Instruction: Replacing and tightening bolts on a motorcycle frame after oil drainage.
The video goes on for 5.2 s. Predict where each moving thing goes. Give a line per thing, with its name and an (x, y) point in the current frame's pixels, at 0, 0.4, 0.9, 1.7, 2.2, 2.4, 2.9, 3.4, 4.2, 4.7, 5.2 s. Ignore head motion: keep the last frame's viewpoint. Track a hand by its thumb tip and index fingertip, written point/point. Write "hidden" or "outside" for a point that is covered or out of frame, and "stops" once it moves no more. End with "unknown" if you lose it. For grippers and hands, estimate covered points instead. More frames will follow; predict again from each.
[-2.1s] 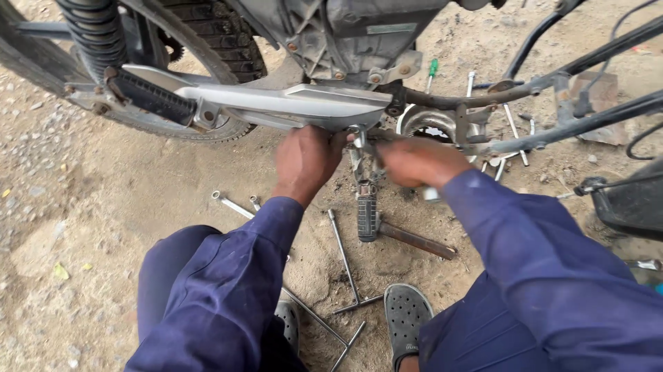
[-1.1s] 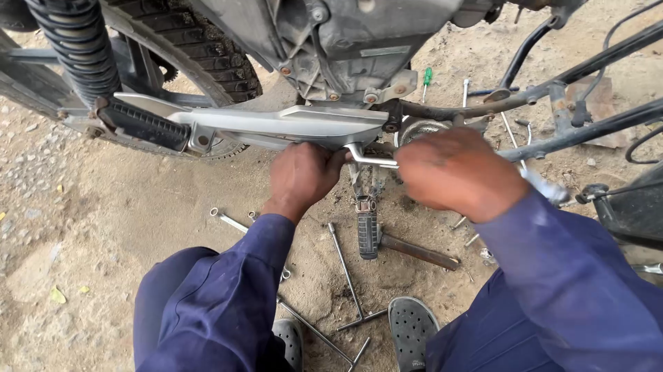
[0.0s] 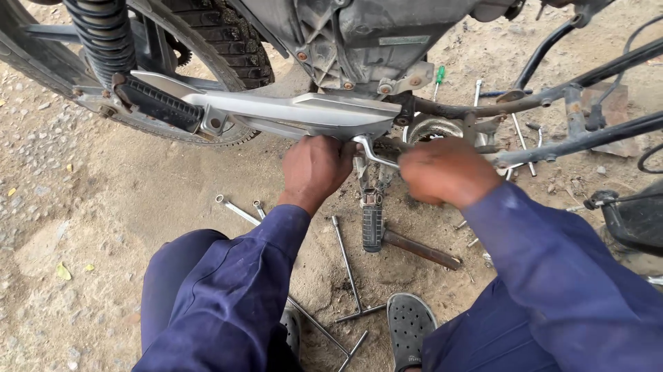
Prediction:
silver offset ring spanner: (425, 168) (451, 186) hidden hidden hidden hidden hidden hidden hidden hidden hidden
mounting bracket with two long bolts: hidden (482, 214) (482, 214) (482, 214) (482, 214) (482, 210) (492, 209) (433, 223) (435, 209) (439, 209) (443, 211)
metal plate with cylindrical bushing: hidden (513, 229) (513, 229) (513, 229) (513, 229) (513, 229) (513, 229) (513, 229) (466, 246) (470, 241) (476, 238)
left hand: (355, 145)/(341, 157) (375, 185)/(363, 156) (438, 184)/(415, 167) (422, 284)/(407, 250) (340, 313)/(334, 284) (311, 310)/(314, 303) (445, 261)/(423, 231) (419, 218)/(413, 227) (410, 194)/(415, 195) (411, 191)/(415, 195) (416, 195)/(421, 199)
right hand: (432, 182)/(427, 184) (469, 188)/(434, 177) outside outside (478, 234)/(483, 229) (467, 219)/(484, 207) (466, 223)/(471, 208) (468, 223)/(481, 210) (468, 257)/(471, 244) (462, 257)/(472, 238) (470, 254)/(480, 237)

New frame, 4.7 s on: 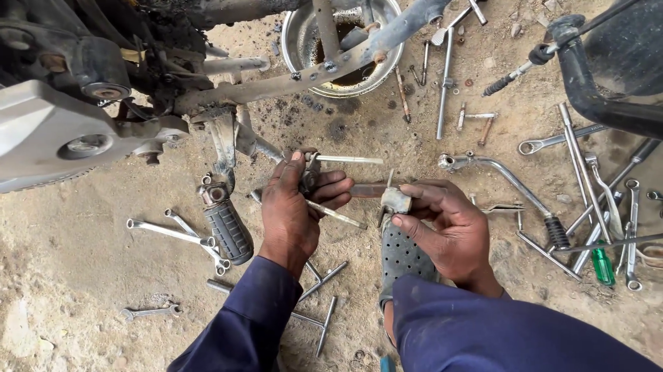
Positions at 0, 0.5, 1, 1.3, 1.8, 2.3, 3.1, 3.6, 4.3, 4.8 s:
mounting bracket with two long bolts: (320, 181) (326, 182) (325, 182) (327, 182) (330, 182) (332, 181) (345, 223) (339, 242) (337, 245) (338, 240)
metal plate with cylindrical bushing: (396, 200) (402, 195) (401, 196) (402, 195) (400, 198) (392, 202) (366, 225) (344, 239) (339, 245) (346, 243)
left hand: (292, 156)/(311, 153) (302, 158)/(322, 155) (301, 157)/(318, 156) (303, 156)/(317, 159) (302, 157)/(320, 157) (304, 158)/(324, 151) (347, 197)/(345, 206) (341, 217)/(345, 222) (329, 224)/(335, 228) (333, 223)/(336, 225)
right hand: (399, 223)/(405, 190) (406, 217)/(413, 185) (406, 217)/(409, 183) (407, 215)/(411, 184) (407, 216)/(409, 184) (399, 223)/(402, 191) (370, 244)/(370, 218) (410, 154)/(414, 151) (496, 148)/(492, 150) (470, 150)/(475, 154)

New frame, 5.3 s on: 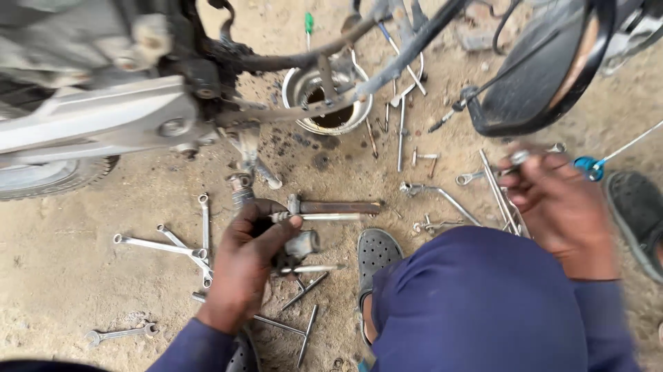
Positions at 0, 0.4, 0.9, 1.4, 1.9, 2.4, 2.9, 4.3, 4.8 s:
mounting bracket with two long bolts: (288, 245) (209, 305) (194, 304) (198, 302) (207, 308) (214, 309) (208, 309) (200, 289) (206, 289)
metal plate with cylindrical bushing: (301, 244) (222, 300) (209, 301) (213, 298) (220, 307) (227, 305) (221, 305) (212, 286) (216, 287)
small flange nut: hidden hidden (288, 233) (281, 233) (299, 235) (287, 245) (302, 238) (255, 220) (261, 222)
small flange nut: hidden hidden (318, 224) (321, 236) (324, 246) hidden hidden hidden (257, 303)
left hand: (294, 221)/(288, 217) (192, 273)/(209, 266) (178, 271)/(201, 265) (191, 273)/(203, 264) (201, 278)/(212, 269) (204, 278)/(217, 267) (203, 278)/(215, 269) (185, 261)/(199, 262) (189, 260)/(204, 259)
right hand: (530, 162)/(516, 152) outside (299, 244)/(287, 222) (291, 239)/(286, 226) (302, 210)/(328, 260) (285, 248)/(297, 256) (297, 227)/(323, 249) (258, 302)/(258, 295) (254, 325)/(273, 311)

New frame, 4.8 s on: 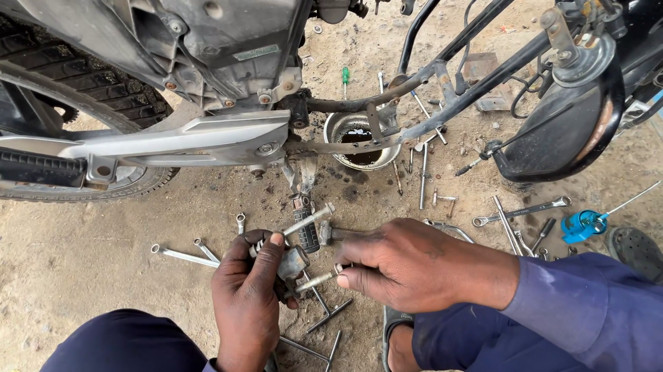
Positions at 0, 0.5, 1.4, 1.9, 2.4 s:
right hand: (342, 283)/(349, 277) (334, 278)/(352, 269) (339, 277)/(324, 264) (342, 279)/(326, 260) (331, 267)/(366, 277)

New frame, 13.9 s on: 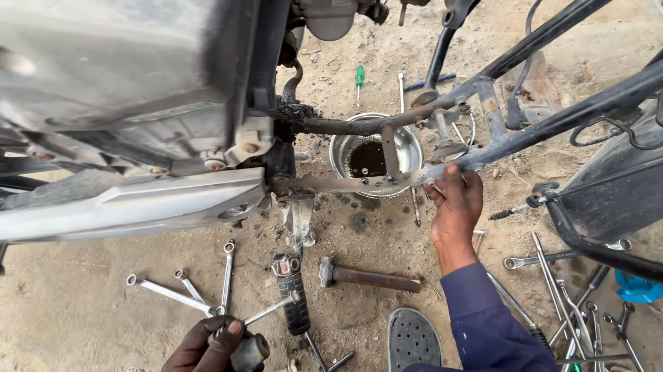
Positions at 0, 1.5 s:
mounting bracket with two long bolts: (236, 341) (305, 340)
metal plate with cylindrical bushing: (250, 352) (307, 353)
small flange nut: (293, 297) (352, 315)
left hand: (231, 320)/(235, 323) (306, 322)/(304, 328)
right hand: (453, 169)/(455, 168) (350, 320)/(354, 336)

